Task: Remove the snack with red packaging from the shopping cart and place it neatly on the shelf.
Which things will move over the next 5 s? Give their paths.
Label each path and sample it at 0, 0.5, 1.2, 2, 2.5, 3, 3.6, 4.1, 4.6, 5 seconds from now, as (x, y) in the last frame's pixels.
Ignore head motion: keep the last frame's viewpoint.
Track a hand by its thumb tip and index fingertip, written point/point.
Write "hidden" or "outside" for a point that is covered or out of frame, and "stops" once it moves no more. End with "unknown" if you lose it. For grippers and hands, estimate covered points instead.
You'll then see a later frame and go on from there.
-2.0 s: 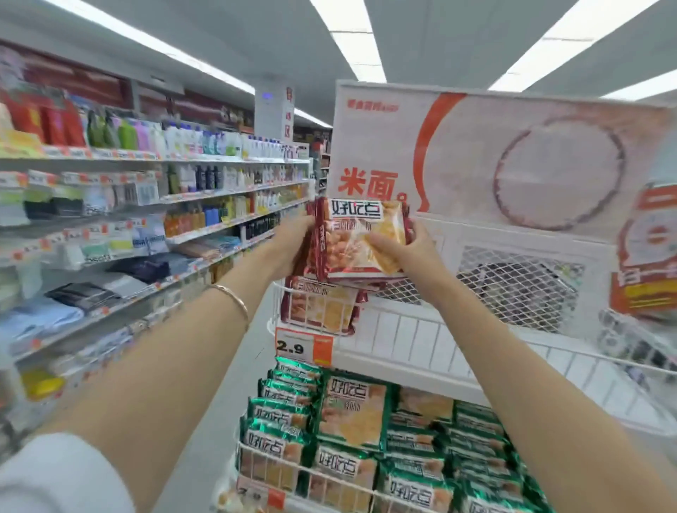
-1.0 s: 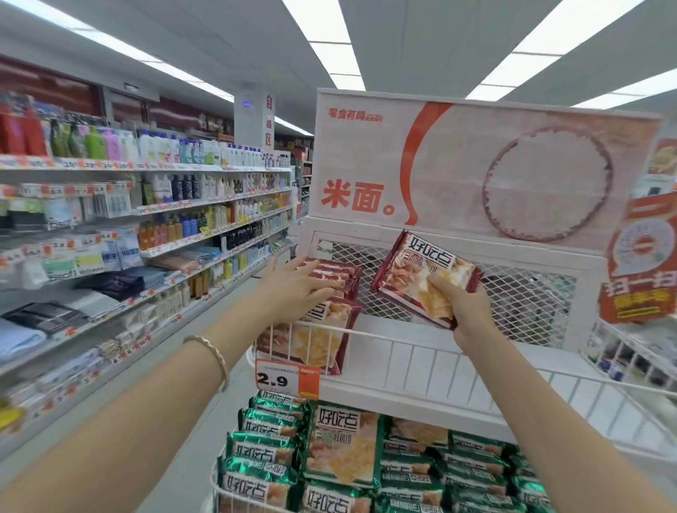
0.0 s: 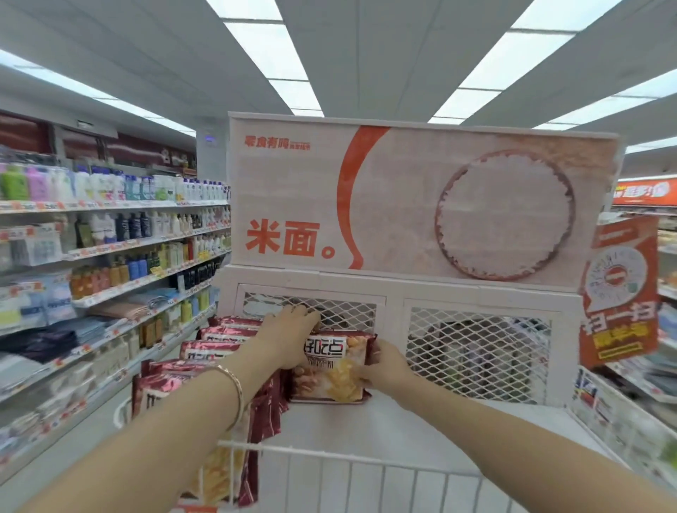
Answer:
red snack packet: (330, 368) (330, 370) (343, 351) stops
left hand: (312, 366)/(315, 325) (307, 357)/(317, 321) (96, 395)/(90, 396) unknown
right hand: (350, 374)/(357, 355) (359, 393)/(329, 354) (244, 399)/(238, 383) unknown

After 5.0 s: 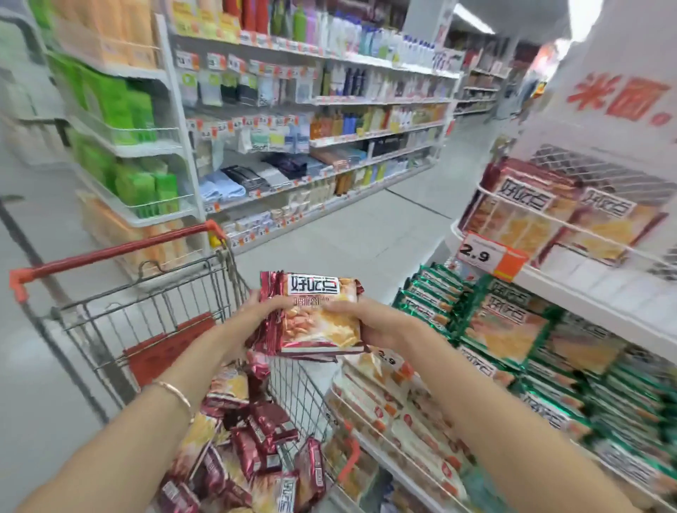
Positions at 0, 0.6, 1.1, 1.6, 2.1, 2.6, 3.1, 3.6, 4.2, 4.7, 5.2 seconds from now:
red snack packet: (269, 312) (653, 125) outside outside hidden hidden hidden hidden hidden hidden hidden
red snack packet: (319, 314) outside (629, 246) (625, 242) (599, 241) (591, 248) stops
red snack packet: (227, 386) (227, 386) (227, 386) (227, 386) (227, 386) (227, 386) (227, 386) (227, 386) (177, 395) (205, 375) (198, 395)
left hand: (298, 301)/(278, 289) outside/(625, 93) (606, 237)/(603, 193) (585, 235)/(614, 185) (570, 239)/(603, 189) (548, 163)/(543, 153) (265, 334)/(262, 329) (189, 459)/(193, 460) (181, 460)/(188, 472) (202, 433)/(207, 442) (191, 452)/(183, 457)
right hand: (319, 309)/(314, 315) outside (641, 254)/(631, 241) (655, 233)/outside (596, 277)/(598, 205) (610, 182)/(602, 168) (325, 330)/(323, 318) (251, 433)/(257, 427) (201, 429)/(209, 425) (237, 425)/(242, 438) (278, 506)/(287, 483)

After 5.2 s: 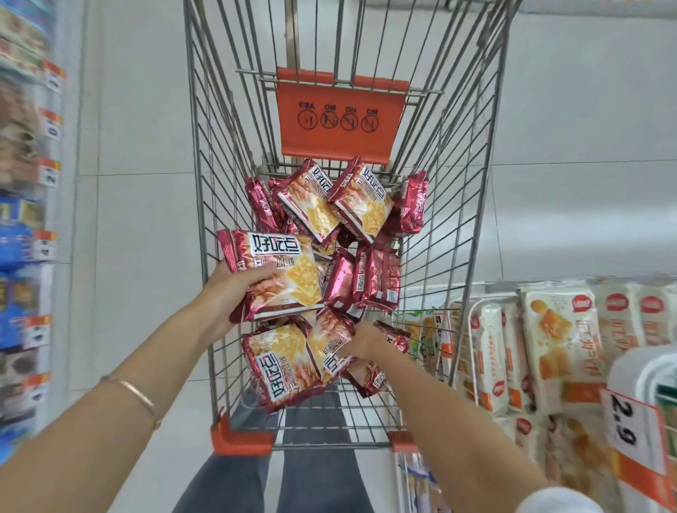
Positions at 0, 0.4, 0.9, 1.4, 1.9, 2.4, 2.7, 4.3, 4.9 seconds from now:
red snack packet: (275, 273) (270, 259) (329, 331) (421, 345) hidden hidden hidden hidden hidden
red snack packet: (332, 343) (370, 287) (335, 278) (559, 349) hidden hidden hidden hidden hidden
left hand: (279, 267)/(273, 259) (266, 228)/(259, 231) (312, 250)/(319, 280) (533, 249)/(435, 225) unknown
right hand: (335, 356)/(358, 339) (382, 280)/(383, 251) (321, 204)/(335, 167) (568, 261)/(503, 265) unknown

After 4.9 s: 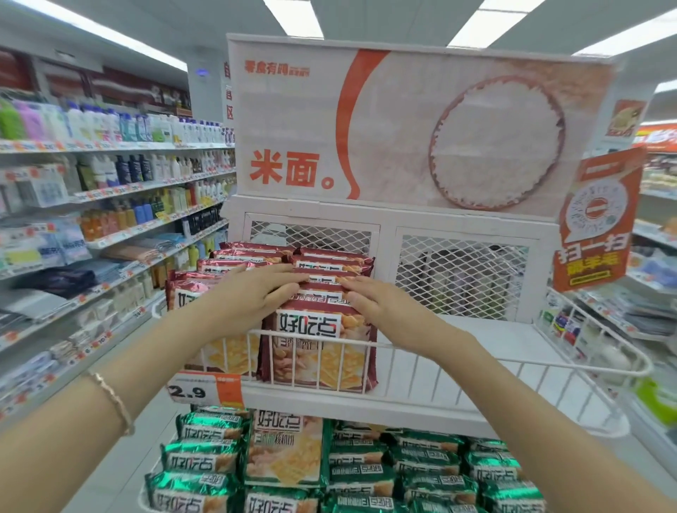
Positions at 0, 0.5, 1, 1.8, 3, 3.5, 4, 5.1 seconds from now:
left hand: (300, 283)/(313, 273) (289, 302)/(303, 276) (186, 313)/(184, 278) outside outside outside outside outside
right hand: (348, 291)/(341, 277) (315, 319)/(300, 288) (249, 347)/(237, 311) outside outside outside outside (61, 500)/(58, 507)

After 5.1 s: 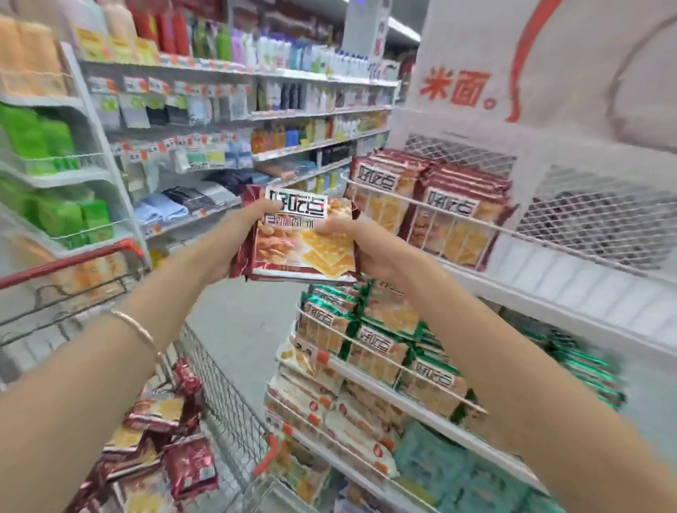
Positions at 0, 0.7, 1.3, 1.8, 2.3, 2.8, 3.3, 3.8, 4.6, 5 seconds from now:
red snack packet: (252, 227) (571, 198) (544, 192) (545, 197) hidden hidden hidden hidden hidden hidden
red snack packet: (305, 237) (559, 237) (534, 229) (526, 229) (555, 209) stops
red snack packet: (146, 493) (146, 493) (146, 493) (146, 493) (146, 493) (146, 493) (146, 493) (146, 493) (137, 489) outside
left hand: (282, 209)/(288, 226) (550, 217)/(557, 188) (508, 220)/(525, 180) (495, 229)/(519, 183) (400, 156)/(392, 156) (172, 314)/(168, 314) (105, 469)/(108, 476) (85, 488)/(91, 484) (124, 444)/(122, 473) (101, 470)/(93, 479)
right hand: (316, 235)/(315, 237) (589, 238)/(604, 224) (548, 248)/(553, 191) (541, 262)/(523, 221) (488, 151)/(476, 151) (238, 286)/(240, 275) (192, 436)/(195, 426) outside (170, 439)/(172, 446) (191, 507)/(172, 458)

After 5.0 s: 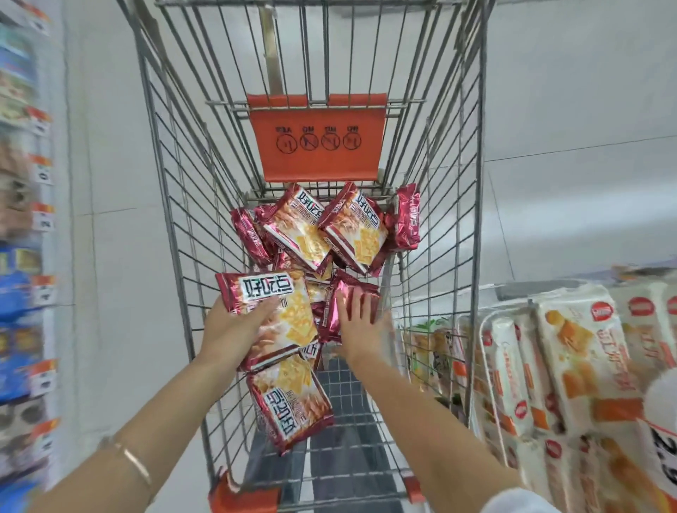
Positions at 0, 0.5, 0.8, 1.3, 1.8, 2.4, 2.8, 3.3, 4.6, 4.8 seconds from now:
red snack packet: (270, 315) (266, 316) (262, 314) (362, 438) hidden hidden hidden hidden hidden hidden
red snack packet: (349, 305) (358, 302) (360, 322) outside hidden hidden hidden hidden hidden hidden
left hand: (276, 300)/(266, 298) (275, 304)/(254, 302) (247, 302)/(228, 301) unknown
right hand: (336, 349)/(345, 291) (376, 299)/(377, 294) (384, 329)/(384, 308) outside unknown

